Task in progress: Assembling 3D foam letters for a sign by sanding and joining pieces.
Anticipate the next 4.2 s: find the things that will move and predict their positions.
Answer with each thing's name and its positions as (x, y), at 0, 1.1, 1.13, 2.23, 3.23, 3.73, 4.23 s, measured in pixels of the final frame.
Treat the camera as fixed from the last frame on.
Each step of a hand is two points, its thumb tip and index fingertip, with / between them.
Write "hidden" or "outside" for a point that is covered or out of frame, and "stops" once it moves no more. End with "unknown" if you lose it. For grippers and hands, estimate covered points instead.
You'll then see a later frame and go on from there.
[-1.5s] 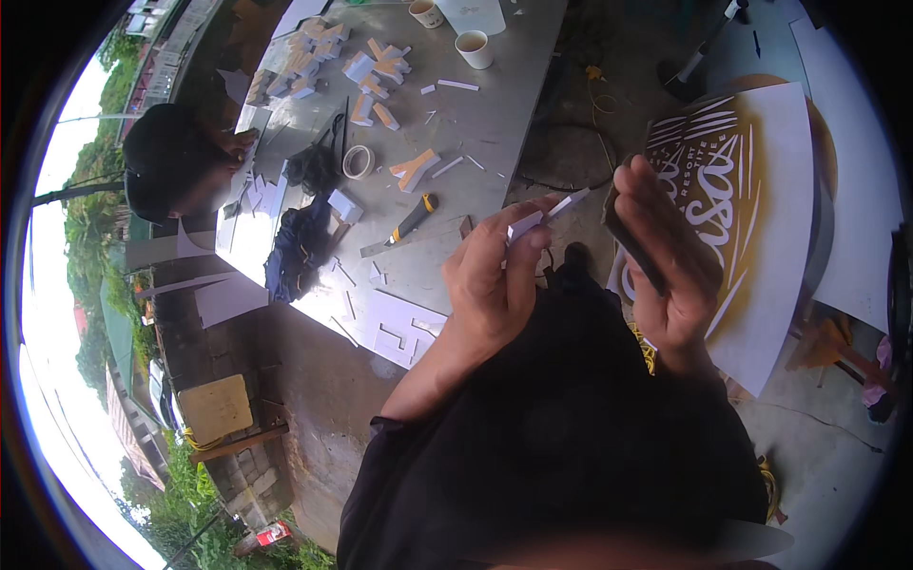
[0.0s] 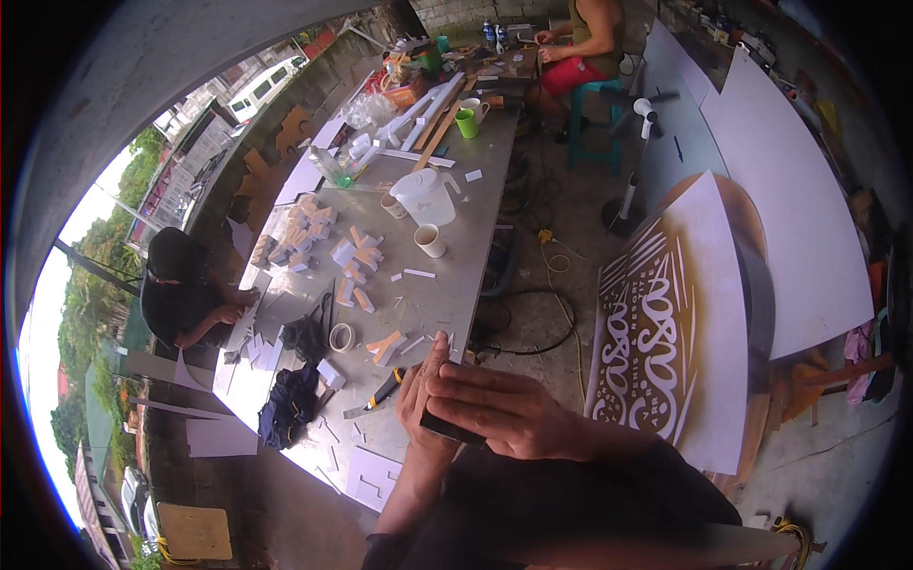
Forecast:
flat white foam Y cutout: hidden hidden hidden (462, 393) (450, 398) (439, 414) (450, 356)
gray sandpaper piece: (451, 416) (458, 424) (457, 423) (451, 440) (454, 403) (440, 406) (434, 447)
left hand: (464, 375)/(446, 350) (461, 398)/(452, 369) (462, 400)/(452, 371) (466, 401)/(452, 373) (449, 388)/(438, 356) stops
right hand: (468, 415)/(435, 390) (460, 436)/(441, 401) (461, 435)/(442, 399) (459, 451)/(437, 416) (465, 411)/(445, 371) (443, 413)/(427, 384) (445, 456)/(419, 428)

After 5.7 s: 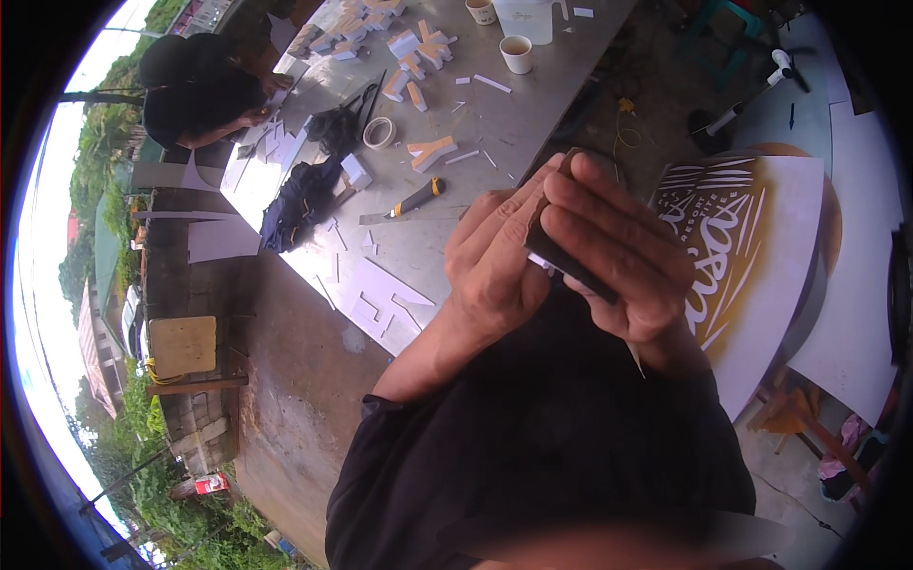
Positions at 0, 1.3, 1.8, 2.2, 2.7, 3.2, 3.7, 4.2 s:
flat white foam Y cutout: (539, 261) (573, 174) (544, 193) (623, 263) (634, 263) (542, 273) (466, 288) (426, 312)
gray sandpaper piece: (562, 252) (540, 295) (740, 208) (734, 218) (721, 229) (652, 248) (575, 285) (529, 285)
left hand: (562, 223)/(556, 175) (563, 216)/(551, 169) (548, 204)/(556, 166) (620, 272)/(638, 251) (637, 269)/(628, 202) (553, 268)/(510, 216) (471, 301)/(450, 249) (417, 303)/(445, 284)
right hand: (551, 315)/(537, 261) (549, 289)/(534, 235) (741, 216)/(737, 163) (728, 223)/(733, 197) (716, 235)/(721, 208) (651, 256)/(649, 225) (586, 297)/(576, 264) (550, 300)/(527, 277)

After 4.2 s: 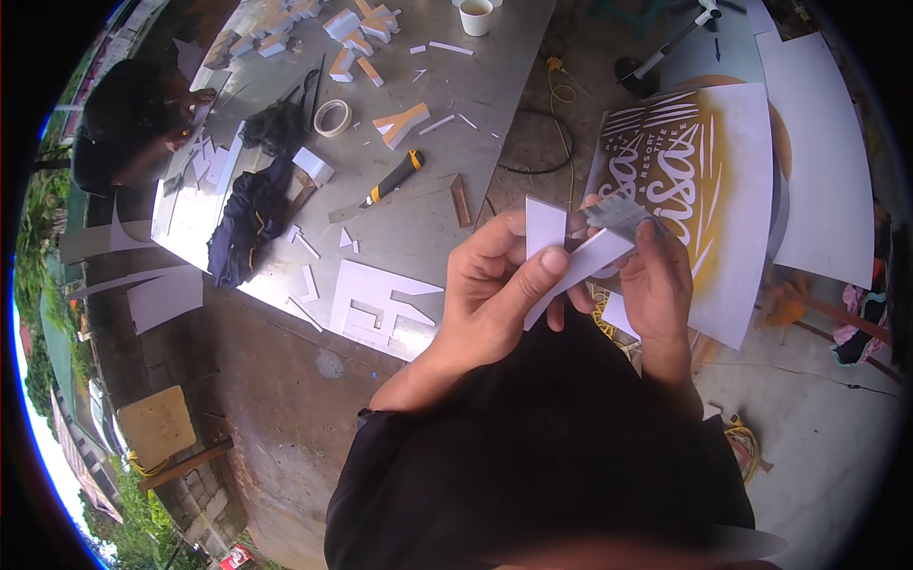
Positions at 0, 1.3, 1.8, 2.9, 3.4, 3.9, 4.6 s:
flat white foam Y cutout: (562, 261) (514, 248) (495, 237) (558, 113) (540, 109) (532, 106) (540, 133)
gray sandpaper piece: (621, 217) (604, 215) (588, 208) (608, 88) (590, 62) (573, 68) (619, 101)
left hand: (555, 249)/(571, 222) (491, 250)/(515, 200) (454, 220)/(474, 228) (560, 123)/(546, 115) (532, 107)/(540, 108) (531, 107)/(531, 101) (555, 156)/(552, 132)
right hand: (649, 226)/(615, 209) (631, 220)/(603, 204) (614, 212)/(589, 194) (621, 89)/(598, 74) (606, 60)/(581, 48) (587, 63)/(562, 56) (633, 102)/(577, 63)

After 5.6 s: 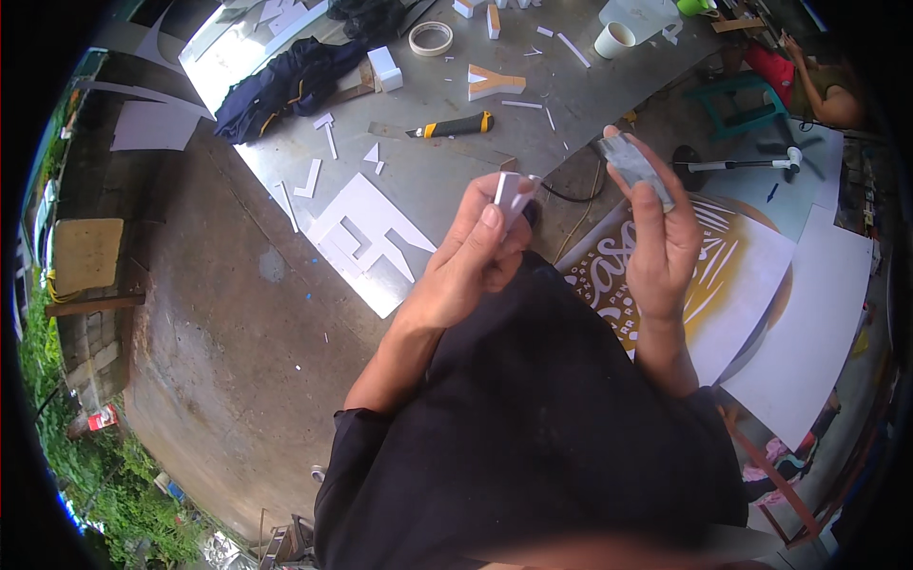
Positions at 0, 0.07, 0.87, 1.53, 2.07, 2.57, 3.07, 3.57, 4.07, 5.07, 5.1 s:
flat white foam Y cutout: (509, 197) (492, 185) (483, 176) (588, 78) (554, 62) (560, 71) (577, 91) (580, 90) (544, 104) (588, 65) (593, 57)
gray sandpaper piece: (635, 170) (637, 156) (530, 124) stops
thick 3D letter Y with tan face: (494, 83) (494, 83) (494, 83) (480, 86) (530, 47) (583, 60) (586, 79) (590, 72) (572, 77) (618, 46) (622, 38)
left hand: (498, 203)/(527, 190) (483, 192)/(486, 171) (428, 161)/(512, 136) (443, 89)/(624, 39) (545, 55)/(549, 53) (587, 97)/(542, 70) (602, 136)/(562, 99) (597, 146)/(583, 89) (576, 151)/(560, 104) (599, 138)/(580, 96) (606, 135)/(583, 88)
right hand: (641, 182)/(624, 142) (645, 167)/(631, 142) (520, 100)/(523, 74) (501, 98)/(494, 77) (547, 63)/(531, 65) (600, 117)/(568, 77) (595, 141)/(571, 115) (605, 135)/(574, 105) (600, 123)/(575, 91) (623, 88)/(584, 18) (626, 73)/(578, 6)

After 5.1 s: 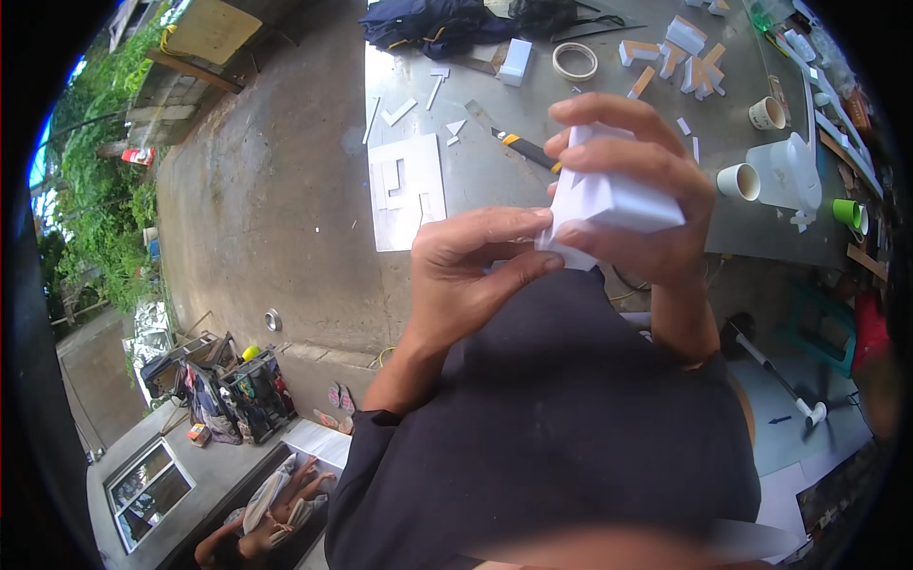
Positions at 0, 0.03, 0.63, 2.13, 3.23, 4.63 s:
flat white foam Y cutout: (566, 199) (575, 195) (599, 166) (664, 201) (706, 218) (752, 309)
thick 3D letter Y with tan face: (611, 199) (619, 195) (631, 189) (661, 220) (703, 235) (780, 322)
left hand: (545, 264)/(546, 220) (550, 267)/(551, 216) (574, 286)/(581, 223) (650, 259)/(656, 234) (690, 275)/(693, 252) (737, 273)/(761, 250)
right hand: (565, 244)/(566, 155) (576, 233)/(575, 138) (630, 128)/(576, 83) (845, 413)/(854, 375) (859, 384)/(868, 347) (724, 365)/(789, 326)

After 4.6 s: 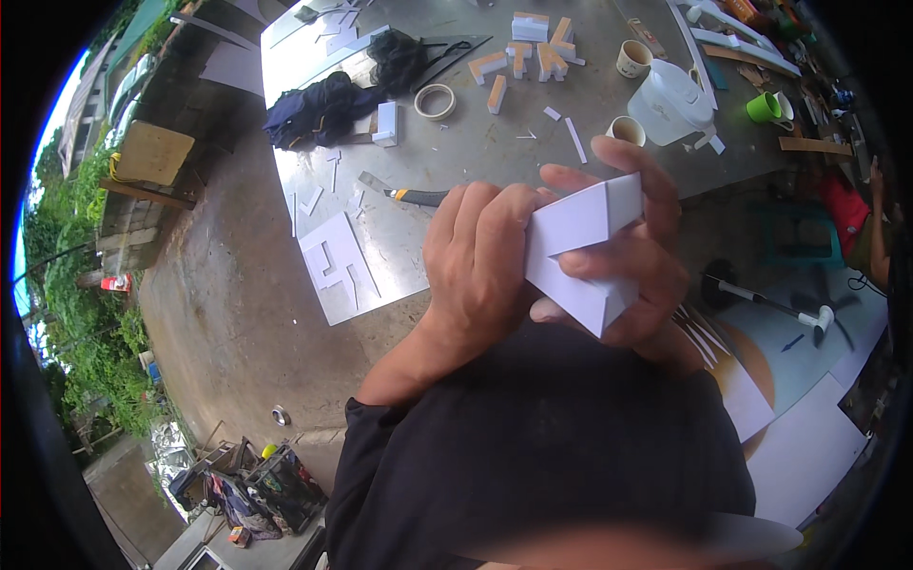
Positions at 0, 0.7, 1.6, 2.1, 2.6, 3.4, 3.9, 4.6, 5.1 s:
flat white foam Y cutout: (549, 254) (561, 222) (482, 212) (453, 235) (437, 247) (425, 237) (426, 199) (433, 179) (435, 190)
thick 3D letter Y with tan face: (599, 249) (565, 211) (500, 233) (493, 223) (484, 225) (481, 223) (469, 199) (478, 196) (478, 202)
left hand: (548, 227)/(534, 194) (490, 344)/(457, 233) (456, 291)/(441, 264) (455, 272)/(421, 269) (441, 273)/(408, 280) (441, 267)/(401, 253) (448, 262)/(433, 227) (472, 297)/(450, 215) (466, 293)/(452, 230)
right hand: (534, 320)/(571, 250) (637, 246)/(597, 162) (517, 242)/(516, 167) (465, 288)/(461, 222) (453, 296)/(429, 246) (435, 299)/(405, 172) (400, 240)/(391, 154) (449, 112)/(428, 77) (428, 137)/(423, 94)

